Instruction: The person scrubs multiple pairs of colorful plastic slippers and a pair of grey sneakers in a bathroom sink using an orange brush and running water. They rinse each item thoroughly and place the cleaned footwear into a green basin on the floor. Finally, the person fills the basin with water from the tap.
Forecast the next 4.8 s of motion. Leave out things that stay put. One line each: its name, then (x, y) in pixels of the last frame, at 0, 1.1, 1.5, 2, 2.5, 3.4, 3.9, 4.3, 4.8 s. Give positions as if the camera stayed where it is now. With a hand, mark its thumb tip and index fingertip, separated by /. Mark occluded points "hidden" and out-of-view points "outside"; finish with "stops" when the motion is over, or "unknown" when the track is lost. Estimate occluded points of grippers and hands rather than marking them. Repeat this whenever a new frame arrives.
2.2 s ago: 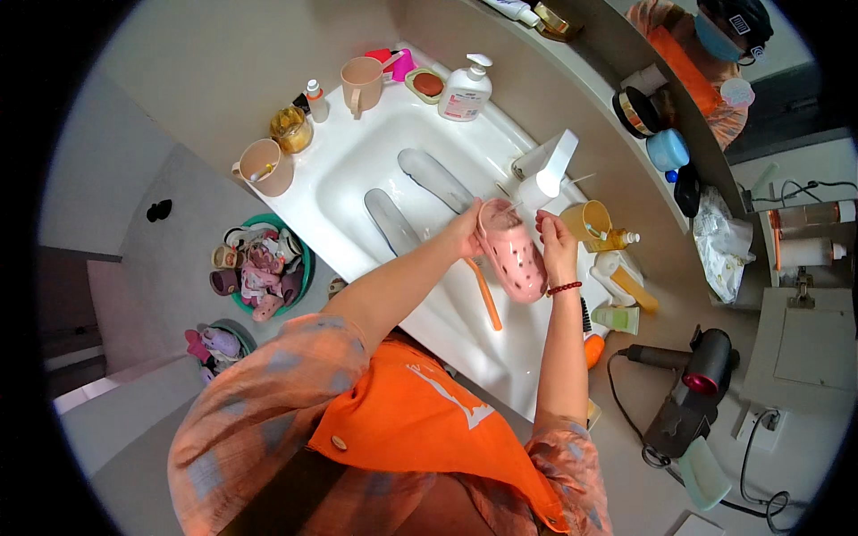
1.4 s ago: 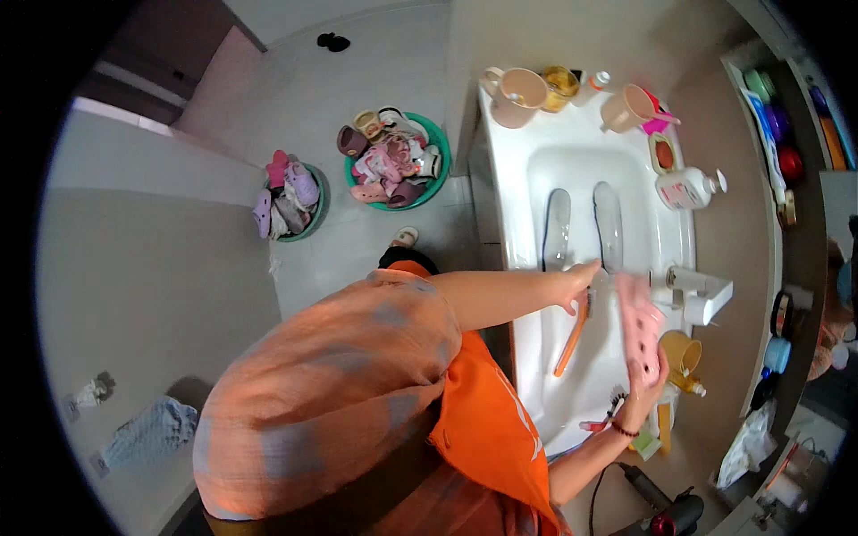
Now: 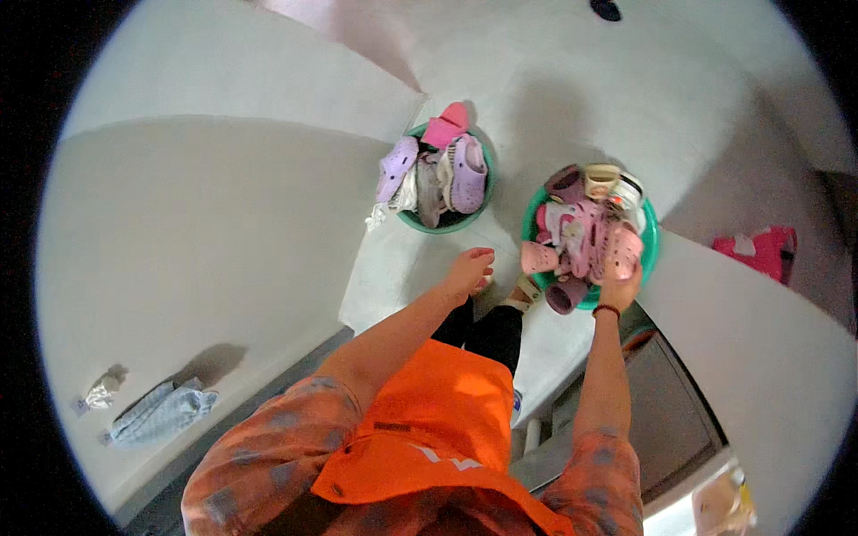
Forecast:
lavender clog: (395, 167) (402, 160) (396, 149) (516, 258) outside outside stops
lavender clog: (466, 173) (480, 186) (478, 197) (525, 437) outside outside stops
pink fabric pouch: (446, 125) (449, 128) (455, 121) (603, 371) outside outside outside outside outside
left hand: (491, 256)/(494, 253) (406, 188)/(395, 181) (402, 178)/(395, 171) (478, 290)/(485, 271) outside outside outside outside outside
right hand: (608, 258)/(637, 258) (463, 156)/(470, 132) (468, 154)/(479, 137) (563, 411)/(605, 402) outside outside outside outside outside

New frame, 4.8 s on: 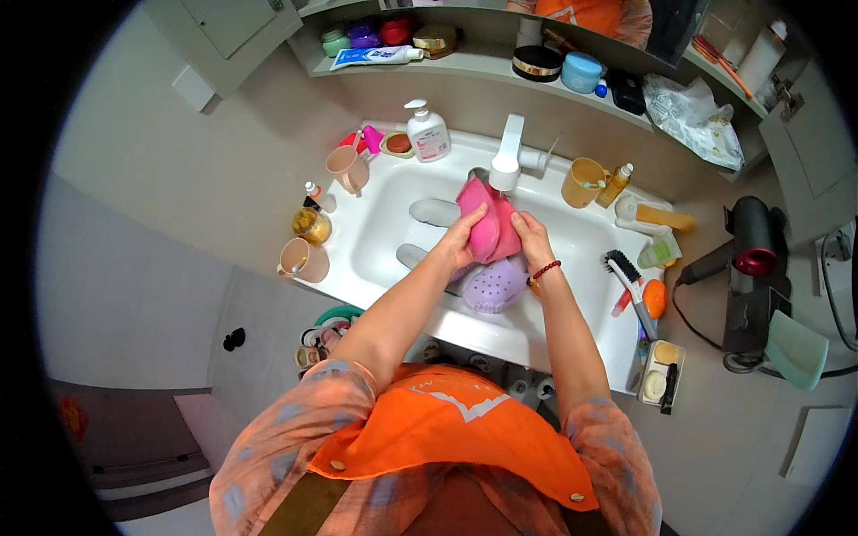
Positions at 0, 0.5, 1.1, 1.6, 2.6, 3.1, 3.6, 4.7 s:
pink fabric pouch: (488, 221) (497, 213) (501, 221) (500, 229) (479, 218) (488, 228) (519, 217) (504, 232)
left hand: (481, 203)/(495, 211) (489, 189)/(487, 197) (494, 190)/(501, 204) (491, 201)/(476, 204) (475, 190)/(486, 201) (488, 199)/(503, 206) (481, 195)/(505, 203) (503, 221)/(503, 215)
right hand: (514, 213)/(505, 213) (505, 210)/(507, 212) (518, 202)/(506, 223) (514, 213)/(509, 219) (481, 195)/(492, 206) (499, 201)/(495, 206) (542, 194)/(543, 179) (516, 195)/(510, 207)

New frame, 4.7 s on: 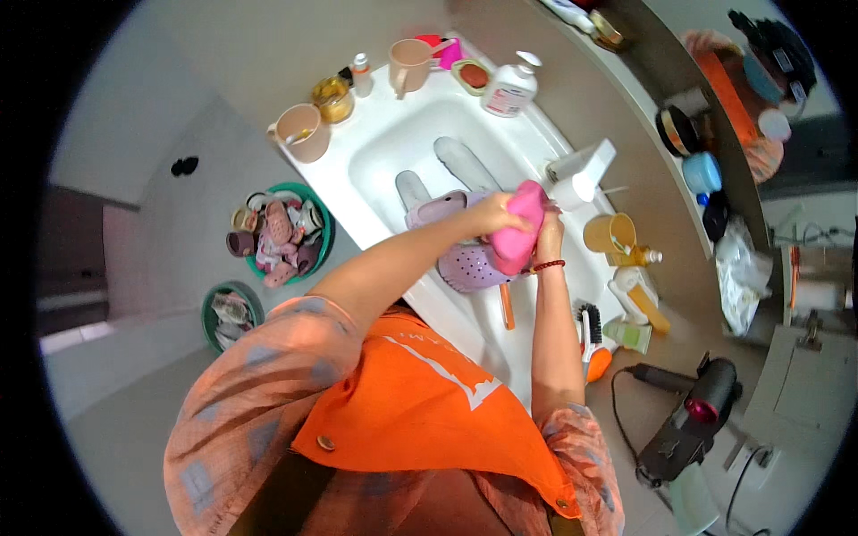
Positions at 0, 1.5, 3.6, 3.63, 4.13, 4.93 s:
pink fabric pouch: (519, 228) (514, 221) (514, 233) (514, 233) (536, 212) (518, 214)
left hand: (531, 222)/(531, 214) (506, 176)/(509, 180) (537, 231)/(536, 212) (538, 231)/(537, 212) (526, 193)/(512, 187) (528, 169)/(529, 184)
right hand: (551, 203)/(536, 207) (569, 212)/(545, 205) (553, 194)/(542, 201) (554, 195)/(542, 200) (586, 208)/(564, 205) (548, 200)/(546, 202)

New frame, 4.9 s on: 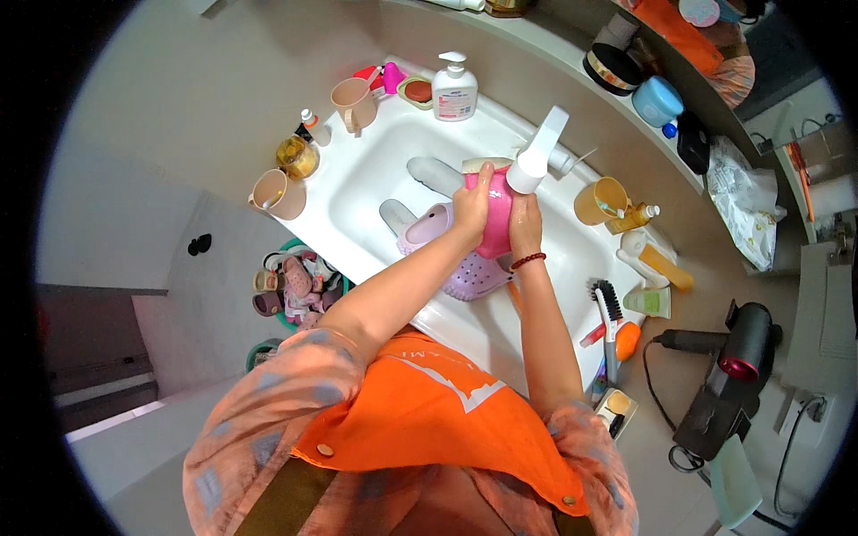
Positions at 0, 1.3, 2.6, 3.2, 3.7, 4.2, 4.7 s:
lavender clog: (476, 276) (476, 276) (476, 276) (476, 276) (476, 276) (495, 271) (481, 233)
pink fabric pouch: (493, 210) (492, 199) (453, 199) (282, 309) (280, 302) stops
left hand: (485, 164)/(495, 177) (488, 189)/(490, 199) (430, 198)/(432, 208) (263, 309)/(277, 318) (293, 309)/(299, 315) (287, 266)/(293, 265) (475, 230)/(463, 221)
right hand: (515, 187)/(520, 189) (500, 188)/(506, 183) (482, 182)/(472, 182) (427, 225)/(434, 226) (459, 244)/(466, 247) (513, 270)/(524, 269) (492, 248)/(499, 238)

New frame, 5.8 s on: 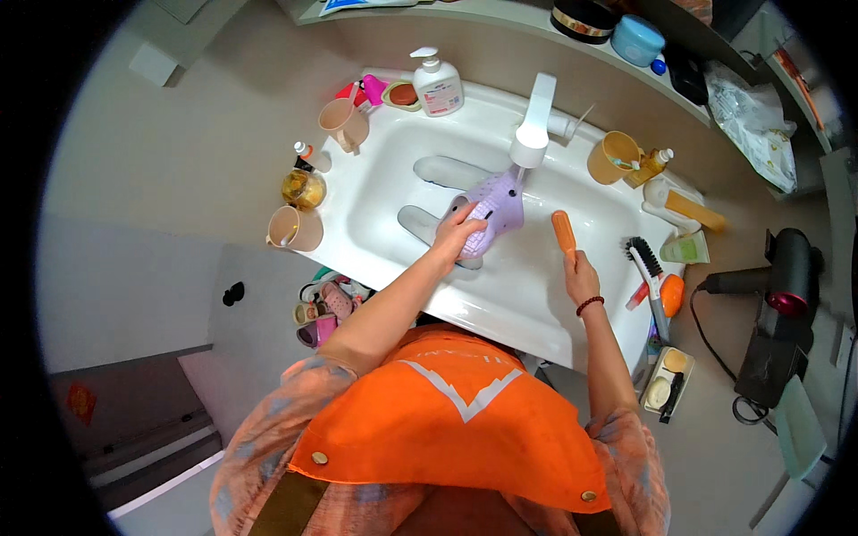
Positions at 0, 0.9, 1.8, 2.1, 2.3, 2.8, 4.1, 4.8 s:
lavender clog: (492, 212) (489, 212) (496, 204) (496, 197) (495, 203) (482, 197) (467, 206) (481, 229)
orange scrub brush: (566, 241) (492, 211) (540, 207) (489, 225) (532, 241) (549, 244) (511, 187) (536, 226)
left hand: (485, 225)/(479, 205) (476, 224)/(476, 207) (476, 197)/(499, 201) (470, 196)/(494, 198) (476, 201)/(500, 203) (459, 197)/(489, 198) (451, 218)/(436, 203) (464, 241)/(457, 208)
right hand: (566, 259)/(571, 256) (518, 222)/(521, 220) (537, 231)/(545, 231) (505, 247)/(515, 237) (538, 258)/(548, 255) (547, 257)/(555, 256) (514, 211)/(519, 210) (553, 234)/(558, 230)

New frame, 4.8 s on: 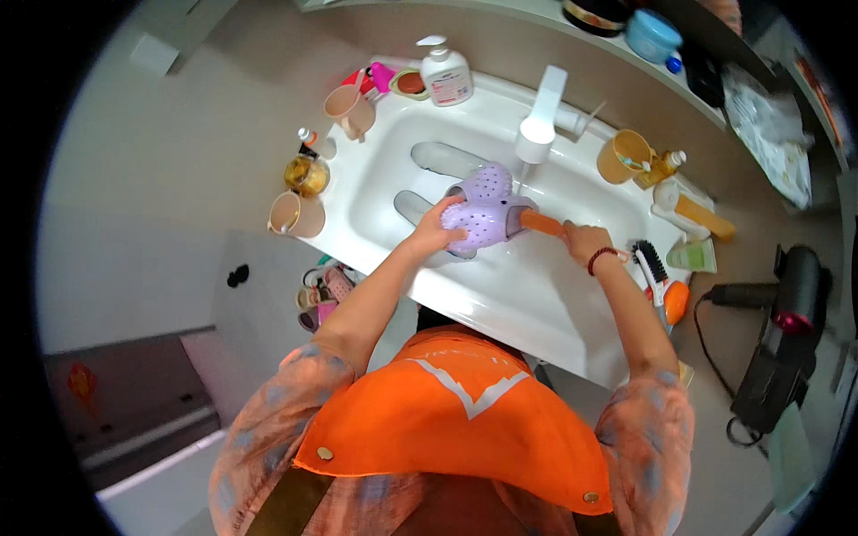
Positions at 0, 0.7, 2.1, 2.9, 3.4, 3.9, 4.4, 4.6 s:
lavender clog: (485, 222) (495, 194) (496, 173) (493, 179) (482, 180) (521, 171) (513, 201) (491, 199)
orange scrub brush: (542, 222) (541, 250) (513, 198) (520, 202) (514, 212) (578, 240) (562, 254) (559, 263)
left hand: (466, 233)/(462, 199) (489, 192)/(517, 200) (486, 166)/(508, 165) (483, 169)/(506, 166) (476, 174)/(500, 175) (525, 187)/(507, 167) (514, 249)/(483, 199) (502, 252)/(467, 200)
right hand: (559, 231)/(564, 227) (518, 204)/(518, 223) (535, 214)/(528, 194) (544, 219)/(536, 201) (556, 239)/(545, 218) (592, 277)/(594, 263) (574, 280)/(575, 268) (571, 286)/(574, 272)

